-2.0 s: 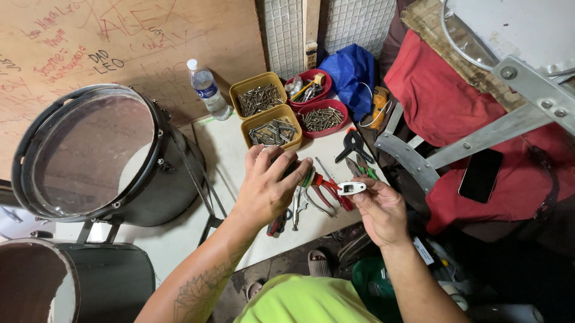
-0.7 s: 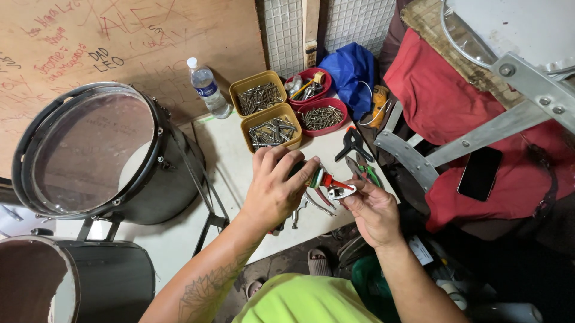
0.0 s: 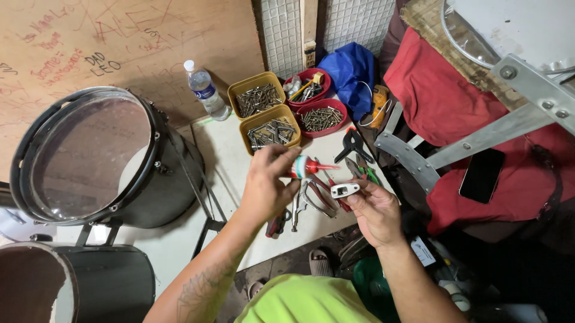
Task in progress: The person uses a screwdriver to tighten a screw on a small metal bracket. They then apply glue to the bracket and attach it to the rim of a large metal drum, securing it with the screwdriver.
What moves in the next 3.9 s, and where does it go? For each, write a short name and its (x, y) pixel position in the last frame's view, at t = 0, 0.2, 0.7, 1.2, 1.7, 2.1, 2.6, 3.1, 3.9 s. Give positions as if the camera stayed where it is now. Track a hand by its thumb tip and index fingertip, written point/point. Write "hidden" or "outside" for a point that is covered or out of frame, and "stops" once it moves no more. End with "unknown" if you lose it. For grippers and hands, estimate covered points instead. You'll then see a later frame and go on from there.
small glue bottle with red nozzle: (303, 167) (292, 158) (325, 142) stops
small metal lug bracket: (345, 190) (359, 189) (407, 202) (386, 176) (282, 187) (220, 225) (164, 274) (181, 257) (164, 262)
open metal drum shell with brown interior: (67, 284) (67, 284) (67, 284) (67, 284) (67, 284) outside outside outside outside
left hand: (297, 179)/(298, 152) (295, 172)/(289, 147) (330, 148)/(324, 135) (317, 171)/(302, 152) (229, 278)/(222, 269) outside outside (75, 256)/(81, 255) (95, 261)/(98, 261)
right hand: (353, 197)/(353, 182) (363, 197)/(364, 181) (414, 211)/(411, 197) (395, 185)/(390, 170) (292, 190)/(283, 176) (229, 229)/(222, 216) (170, 281)/(165, 264) (186, 264)/(183, 247) (171, 270)/(166, 254)

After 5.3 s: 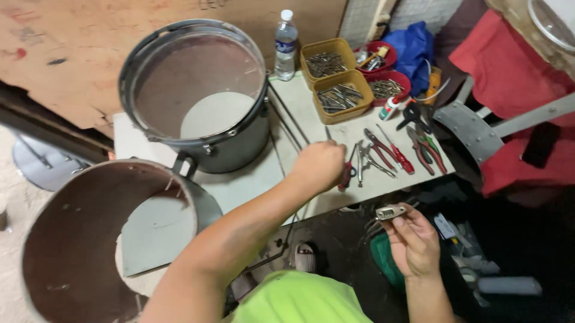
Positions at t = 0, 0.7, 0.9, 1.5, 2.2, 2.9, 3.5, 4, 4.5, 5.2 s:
small metal lug bracket: (390, 212) (394, 198) (341, 181) (211, 174) (212, 169) (215, 184) (211, 188) (208, 187) (204, 187) (203, 189)
screwdriver with red and black handle: (346, 174) (358, 158) (313, 143) (124, 202) (151, 228) (162, 226) stops
left hand: (341, 171)/(335, 164) (353, 174)/(350, 173) (302, 160)/(295, 144) (106, 235)/(107, 213) (124, 256)/(130, 239) (134, 250)/(142, 235) (131, 249)/(142, 236) (133, 242)/(140, 227) (142, 250)/(136, 235) (130, 250)/(132, 231)
right hand: (396, 221)/(400, 206) (403, 204)/(409, 200) (351, 184)/(351, 176) (221, 175)/(212, 161) (207, 173)/(209, 168) (215, 192)/(213, 180) (214, 196)/(207, 183) (208, 198)/(204, 184) (204, 194)/(198, 183) (205, 195)/(199, 184)

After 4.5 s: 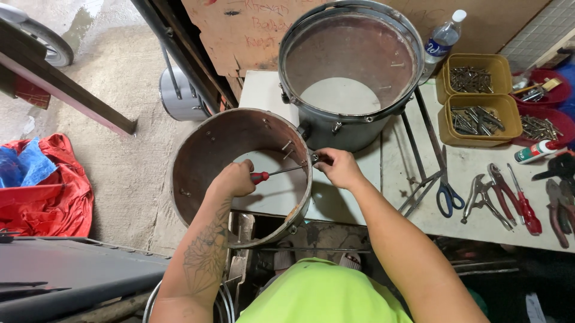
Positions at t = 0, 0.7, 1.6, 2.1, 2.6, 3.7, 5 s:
left hand: (251, 190)/(248, 175) (243, 186)/(248, 171) (259, 198)/(253, 176) (255, 193)/(252, 177) (255, 189)/(250, 171) (254, 196)/(253, 179) (264, 195)/(257, 176)

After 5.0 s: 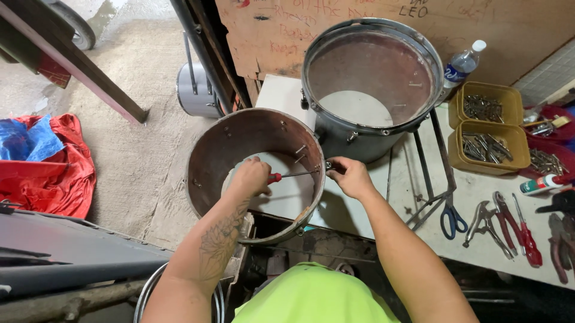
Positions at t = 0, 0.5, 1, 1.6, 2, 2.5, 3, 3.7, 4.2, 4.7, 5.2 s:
left hand: (272, 195)/(268, 176) (267, 195)/(266, 172) (267, 181)/(275, 174) (266, 183)/(274, 179) (269, 186)/(275, 177) (279, 190)/(275, 173) (268, 183)/(268, 168) (263, 184)/(265, 175) (263, 188)/(265, 179) (258, 180)/(264, 167) (263, 182)/(265, 172)

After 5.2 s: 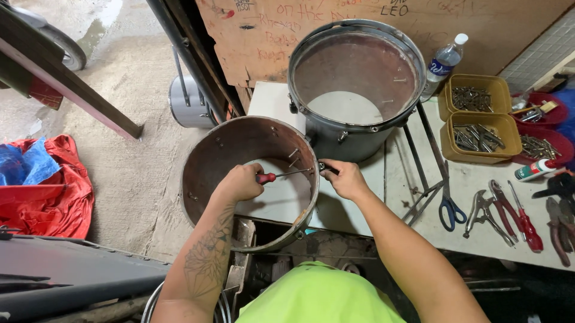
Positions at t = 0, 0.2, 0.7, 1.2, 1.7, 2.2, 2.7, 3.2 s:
left hand: (259, 188)/(261, 178) (253, 188)/(259, 175) (261, 191)/(259, 176) (274, 200)/(259, 180) (251, 165)/(252, 185) (256, 173)/(250, 167) (254, 177)/(250, 168) (250, 171)/(248, 170)

